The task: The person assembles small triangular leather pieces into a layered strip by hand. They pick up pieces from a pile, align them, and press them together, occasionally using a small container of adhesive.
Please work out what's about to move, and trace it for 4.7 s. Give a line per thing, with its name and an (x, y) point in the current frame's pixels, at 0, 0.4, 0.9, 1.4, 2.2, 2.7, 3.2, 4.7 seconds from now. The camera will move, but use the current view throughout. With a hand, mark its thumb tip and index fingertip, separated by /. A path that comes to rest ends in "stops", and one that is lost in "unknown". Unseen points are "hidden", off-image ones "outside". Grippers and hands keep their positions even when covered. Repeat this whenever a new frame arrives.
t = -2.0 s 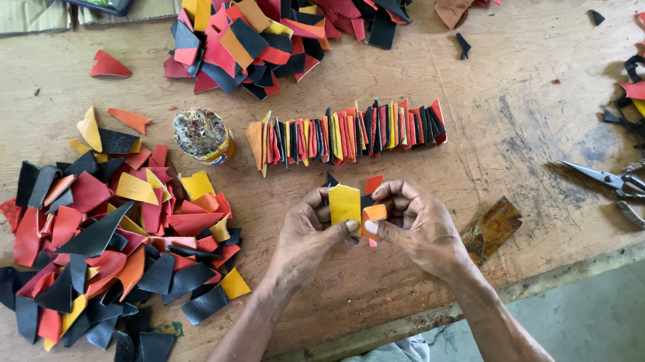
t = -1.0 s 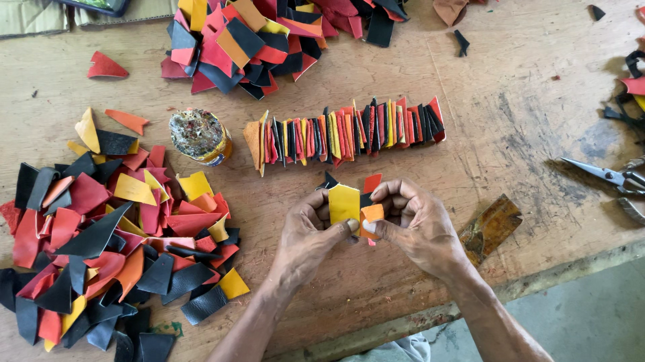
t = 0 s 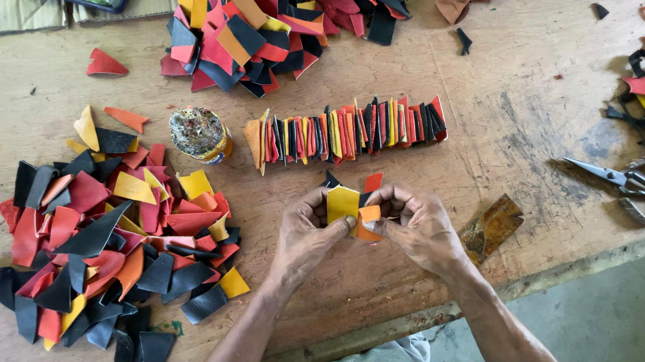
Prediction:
yellow leather piece: (343, 206) (343, 205) (343, 203) (343, 203) (345, 212) (342, 220) (345, 222) (345, 229)
right hand: (366, 222)/(367, 210) (368, 217)/(367, 212) (372, 216)/(368, 213) (368, 206)/(364, 206) (372, 211)/(366, 205) (368, 209)/(370, 219) (364, 211)/(371, 218) (365, 214)/(372, 225)

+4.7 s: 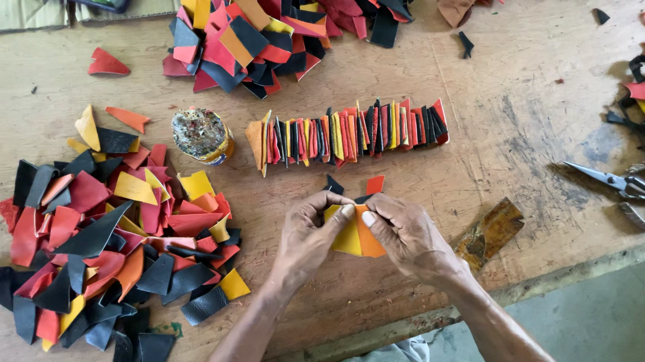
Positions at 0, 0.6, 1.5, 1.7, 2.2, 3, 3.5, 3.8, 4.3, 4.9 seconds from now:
yellow leather piece: (345, 230) (349, 215) (339, 234) (335, 233) (337, 244) (312, 88) (293, 52) stops
orange leather piece: (370, 232) (376, 222) (357, 222) (366, 220) (363, 228) (337, 94) (290, 78) stops
small black rectangular leather piece: (364, 199) (364, 199) (364, 199) (364, 199) (364, 199) (364, 199) (364, 199) (364, 199) (370, 202) (376, 205)
left hand: (351, 209)/(353, 210) (352, 221)/(352, 206) (337, 197)/(337, 215) (348, 212)/(350, 216) (344, 212)/(344, 204) (282, 188)/(280, 209) (336, 215)/(336, 219) (302, 201)/(294, 217) (297, 191)/(306, 210) (385, 228)/(359, 246)
right hand: (365, 215)/(371, 226) (372, 216)/(367, 213) (363, 235)/(358, 219) (351, 238)/(361, 213) (361, 251)/(364, 218) (359, 119)/(350, 85) (386, 188)/(383, 176) (377, 218)/(371, 187) (385, 208)/(375, 199) (441, 139)/(458, 119)

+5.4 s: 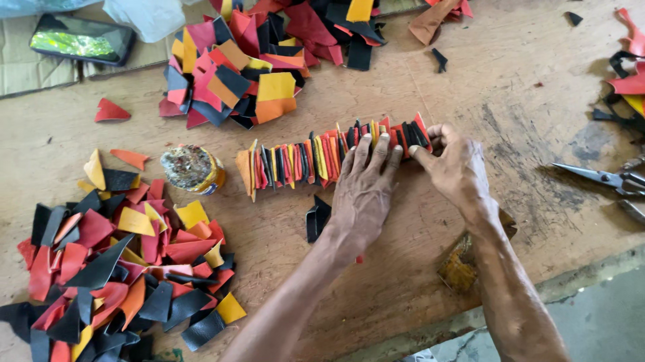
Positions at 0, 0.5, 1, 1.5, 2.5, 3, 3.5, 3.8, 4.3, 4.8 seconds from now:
small black rectangular leather piece: (364, 221) (364, 221) (364, 221) (364, 221) (343, 212) (351, 245) (348, 249) stops
long red-orange leather strip: (359, 259) (359, 259) (359, 259) (359, 259) (347, 218) (314, 232) stops
small stack of black leather pieces: (413, 136) (432, 138) (475, 121) (438, 172) (382, 212) (381, 208) (381, 208) (381, 208) (381, 208) hidden
red tapered leather piece: (423, 130) (446, 131) (497, 113) (454, 170) (390, 234) (408, 244) (424, 220) (410, 216) (331, 234) (332, 219)
wide red leather piece: hidden (410, 133) (458, 124) (421, 173) (374, 198) (369, 193) stops
black angular leather piece: (314, 225) (314, 225) (314, 225) (314, 225) (314, 225) (314, 225) (314, 225) (314, 225) (308, 227) (284, 214)
black triangular leather piece: (322, 208) (322, 208) (322, 208) (322, 208) (322, 208) (322, 208) (322, 208) (322, 208) (315, 235) (301, 248)
left hand: (392, 179)/(396, 144) (378, 177)/(415, 140) (403, 174)/(406, 147) (395, 158)/(393, 161) (342, 216)/(349, 205) (349, 244)/(350, 222) (270, 196)/(270, 173) (297, 228)/(305, 208) (309, 226)/(306, 215) (292, 214)/(272, 222)
right hand: (415, 150)/(426, 137) (431, 143)/(441, 130) (483, 130)/(497, 119) (452, 181)/(463, 173) (396, 241)/(389, 222) (409, 255)/(402, 224) (423, 225)/(419, 207) (412, 221)/(408, 203) (333, 237)/(330, 231) (338, 218)/(333, 209)

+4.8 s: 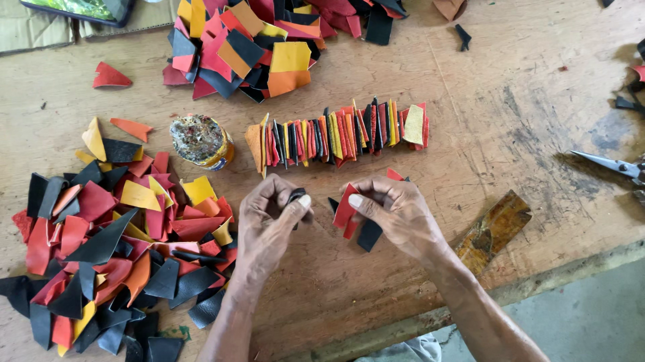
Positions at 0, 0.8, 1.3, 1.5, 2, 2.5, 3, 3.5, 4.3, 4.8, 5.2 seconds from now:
red tapered leather piece: (346, 206) (371, 199) (367, 203) (368, 205) (369, 205) (372, 198) (363, 207) (364, 204) (352, 196) (352, 194) (429, 177)
black angular leather piece: (296, 199) (335, 195) (324, 201) (325, 220) (331, 202) (339, 218) (330, 204) (333, 202) (332, 204) (333, 203) (329, 199)
left hand: (307, 199)/(285, 208) (333, 222)/(337, 206) (322, 218)/(329, 206) (316, 223)/(337, 204) (324, 209)/(338, 193) (337, 230)/(347, 208) (323, 200)/(318, 193) (332, 214)/(330, 183) (335, 219)/(335, 185) (336, 219)/(334, 185) (332, 215)/(328, 183)
right hand: (353, 205)/(348, 195) (365, 199)/(362, 189) (367, 211)/(364, 190) (370, 212)/(367, 188) (369, 212)/(380, 202) (369, 213)/(384, 183) (362, 214)/(363, 196) (363, 217)/(369, 184) (357, 216)/(366, 179) (355, 214)/(365, 178) (434, 184)/(437, 166)

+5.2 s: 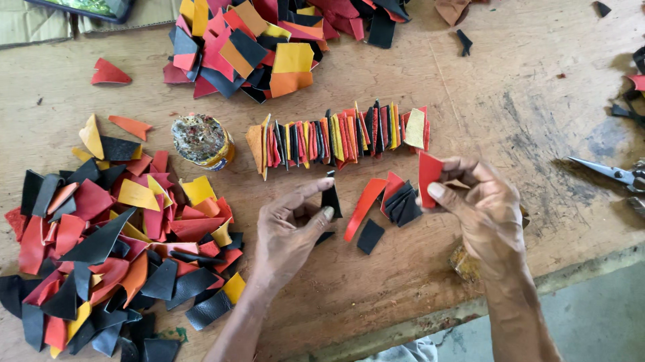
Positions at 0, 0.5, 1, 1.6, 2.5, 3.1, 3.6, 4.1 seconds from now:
long red-orange leather strip: (363, 208) (363, 208) (363, 208) (373, 188) (356, 196) stops
small stack of black leather pieces: (402, 204) (402, 204) (402, 204) (392, 209) (381, 205) (393, 211) (395, 214) (386, 199)
red tapered leather piece: (429, 179) (437, 193) (424, 193) (409, 189) (385, 182) (392, 190) (381, 187) (376, 182)
wide red leather piece: (391, 188) (391, 188) (391, 188) (387, 200) (371, 216) (376, 221) (374, 225) (366, 214)
black angular leather piece: (331, 199) (342, 204) (350, 208) (360, 208) (343, 214) (339, 217) (344, 229) (326, 209)
left hand: (331, 215)/(328, 182) (342, 220)/(344, 189) (348, 225)/(350, 191) (358, 230)/(362, 194) (361, 218)/(357, 204) (352, 224)/(350, 209) (361, 233)/(356, 223) (341, 215)/(326, 209)
right hand: (434, 186)/(438, 168) (445, 204)/(451, 186) (431, 191)/(432, 175) (395, 195)/(399, 189) (379, 223)/(380, 190) (405, 217)/(405, 200) (385, 213)/(391, 193) (388, 223)/(392, 199)

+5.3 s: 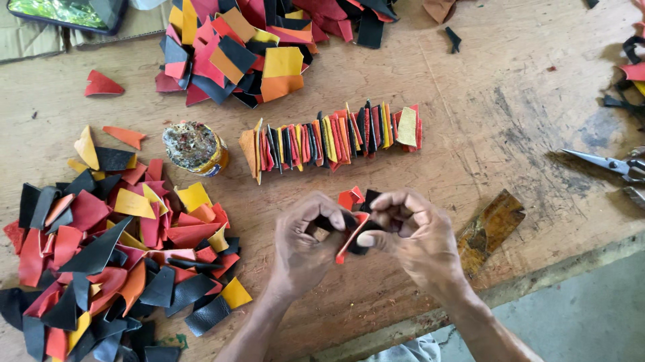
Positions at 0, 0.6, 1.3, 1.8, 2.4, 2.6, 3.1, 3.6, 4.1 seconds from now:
red tapered leather piece: (357, 195) (357, 195) (362, 208) (373, 191) (359, 176) (363, 177) (353, 201) (343, 228) (343, 228)
wide red leather piece: (353, 236) (354, 236) (365, 258) (350, 227) (350, 220) (351, 219) (338, 218) (364, 209) (363, 204)
black angular leather piece: (337, 220) (316, 212) (337, 237) (315, 206) (313, 205) (314, 205) (304, 196) (324, 200) (336, 200)
left hand: (347, 230)/(336, 227) (333, 226)/(318, 212) (352, 251)/(342, 234) (333, 216)/(315, 200) (333, 212)/(318, 194) (334, 212)/(318, 197) (310, 207)/(294, 191) (330, 208)/(329, 185) (335, 217)/(331, 183)
right hand: (364, 239)/(371, 207) (403, 222)/(412, 193) (358, 209)/(357, 195) (376, 198)/(371, 195) (366, 202)/(370, 182) (364, 202)/(372, 185) (347, 217)/(355, 202) (367, 210)/(365, 187) (370, 203)/(367, 179)

